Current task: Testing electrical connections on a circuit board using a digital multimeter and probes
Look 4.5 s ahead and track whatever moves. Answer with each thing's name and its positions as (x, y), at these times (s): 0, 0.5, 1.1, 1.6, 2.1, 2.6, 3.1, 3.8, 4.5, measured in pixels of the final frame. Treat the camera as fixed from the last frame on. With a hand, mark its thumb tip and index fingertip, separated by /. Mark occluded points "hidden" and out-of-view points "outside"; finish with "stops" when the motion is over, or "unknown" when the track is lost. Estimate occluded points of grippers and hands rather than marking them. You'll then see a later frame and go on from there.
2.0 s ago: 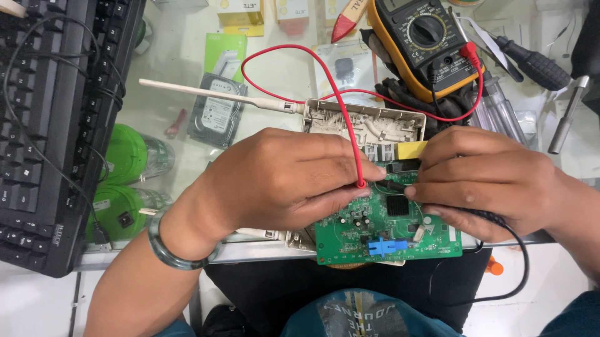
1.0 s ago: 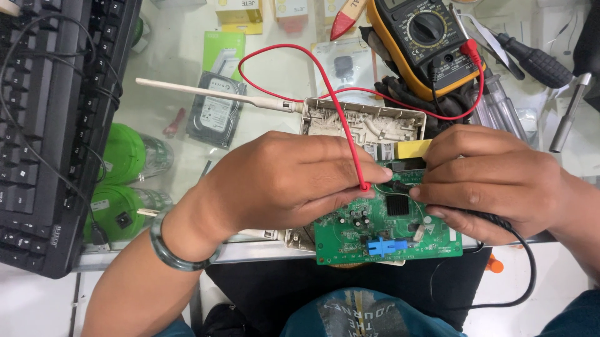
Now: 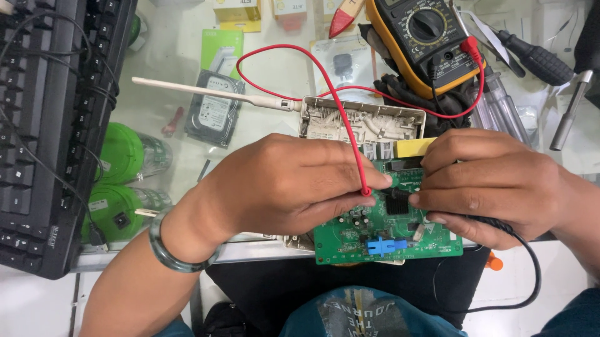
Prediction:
left hand: (369, 202)/(384, 185) (369, 203)/(383, 188) (371, 203)/(385, 188) (370, 204)/(384, 189) (366, 204)/(381, 191) (371, 208)/(386, 192) (372, 211)/(388, 196) (373, 209)/(388, 192) (368, 210)/(377, 199)
right hand: (435, 218)/(413, 205) (436, 218)/(414, 205) (432, 218)/(413, 206) (439, 220)/(418, 209) (436, 223)/(413, 209) (438, 227)/(417, 215) (437, 227)/(416, 215) (440, 226)/(416, 213) (434, 229)/(412, 217)

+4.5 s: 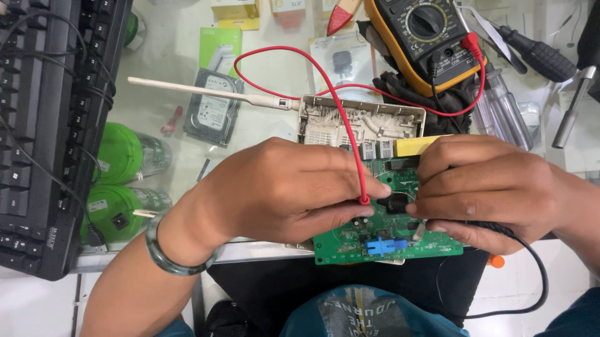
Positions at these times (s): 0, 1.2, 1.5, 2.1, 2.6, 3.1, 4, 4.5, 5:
left hand: (366, 209)/(375, 199) (369, 211)/(381, 198) (369, 211)/(381, 198) (366, 210)/(380, 197) (365, 211)/(379, 198) (367, 211)/(381, 198) (363, 217)/(384, 206) stops

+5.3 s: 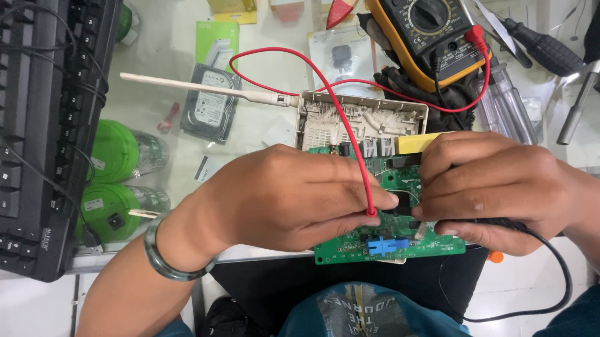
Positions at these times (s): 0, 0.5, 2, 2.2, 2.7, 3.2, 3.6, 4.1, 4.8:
red multimeter probe: (371, 213) (372, 212) (371, 210) (370, 211) (369, 210) (342, 158) (344, 179) (338, 177) (343, 181)
black multimeter probe: (431, 215) (429, 215) (422, 211) (422, 211) (424, 211) (466, 153) (427, 196) (391, 234) (388, 231)
left hand: (365, 219)/(390, 205) (363, 218)/(390, 204) (363, 215)/(384, 205) (363, 217)/(385, 204) (362, 216)/(378, 205) (351, 174)/(368, 152) (350, 193)/(337, 183) (343, 189)/(336, 177) (346, 193)/(345, 181)
right hand: (447, 232)/(418, 219) (443, 231)/(415, 218) (435, 227)/(410, 214) (433, 227)/(409, 214) (437, 227)/(414, 216) (473, 173)/(457, 151) (450, 214)/(421, 196) (413, 244)/(383, 232) (410, 247)/(381, 229)

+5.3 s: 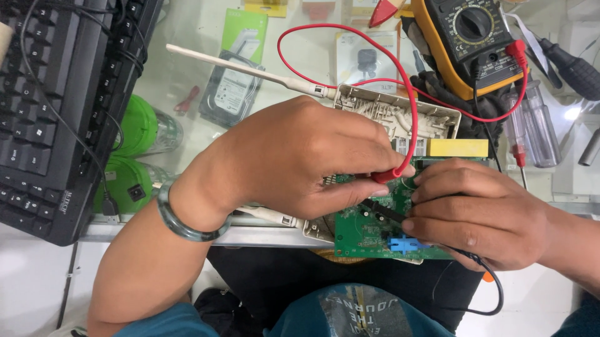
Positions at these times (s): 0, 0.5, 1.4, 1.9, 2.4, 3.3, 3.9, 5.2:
red multimeter probe: (382, 176) (385, 174) (395, 176) (398, 173) (397, 173) (399, 173) (396, 165) (398, 167)
black multimeter probe: (415, 227) (453, 228) (464, 201) (458, 187) (456, 192) (454, 192) (466, 189) (455, 184)
left hand: (386, 184)/(379, 178) (391, 188)/(394, 173) (396, 185)/(420, 169) (396, 171)/(420, 162) (380, 156)/(415, 165) (382, 159)/(421, 162) (368, 147)/(424, 156) (367, 148)/(421, 157)
right hand: (434, 241)/(407, 226) (466, 252)/(448, 228) (469, 212)/(455, 202) (461, 197)/(448, 190) (461, 207)/(446, 192) (459, 204)/(444, 192) (475, 204)/(459, 189) (460, 198)/(445, 184)

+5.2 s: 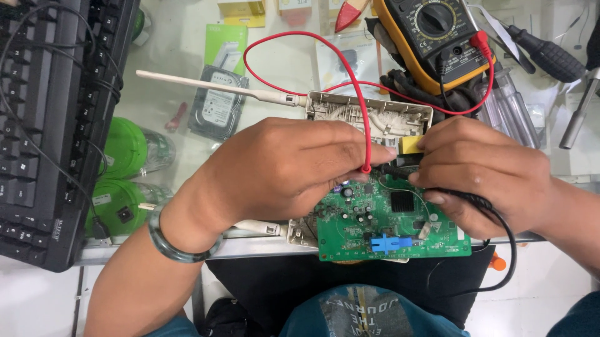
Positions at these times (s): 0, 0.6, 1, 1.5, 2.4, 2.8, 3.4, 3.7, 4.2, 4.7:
red multimeter probe: (366, 169) (368, 167) (365, 169) (368, 168) (370, 173) (370, 174) (372, 177) (374, 180) stops
black multimeter probe: (426, 181) (418, 179) (425, 175) (426, 170) (421, 174) (437, 167) (435, 170) (437, 170) stops
left hand: (336, 152)/(386, 158) (340, 152)/(373, 160) (353, 162)/(387, 157) (354, 157)/(383, 160) (350, 159)/(383, 163) (351, 159)/(395, 164) (345, 158)/(396, 166) (348, 161)/(395, 168) (351, 164)/(398, 170) (359, 167)/(398, 169)
right hand: (431, 195)/(417, 181) (421, 199)/(408, 175) (434, 189)/(414, 171) (427, 183)/(411, 164) (405, 185)/(397, 164) (424, 179)/(410, 163) (419, 180)/(405, 166) stops

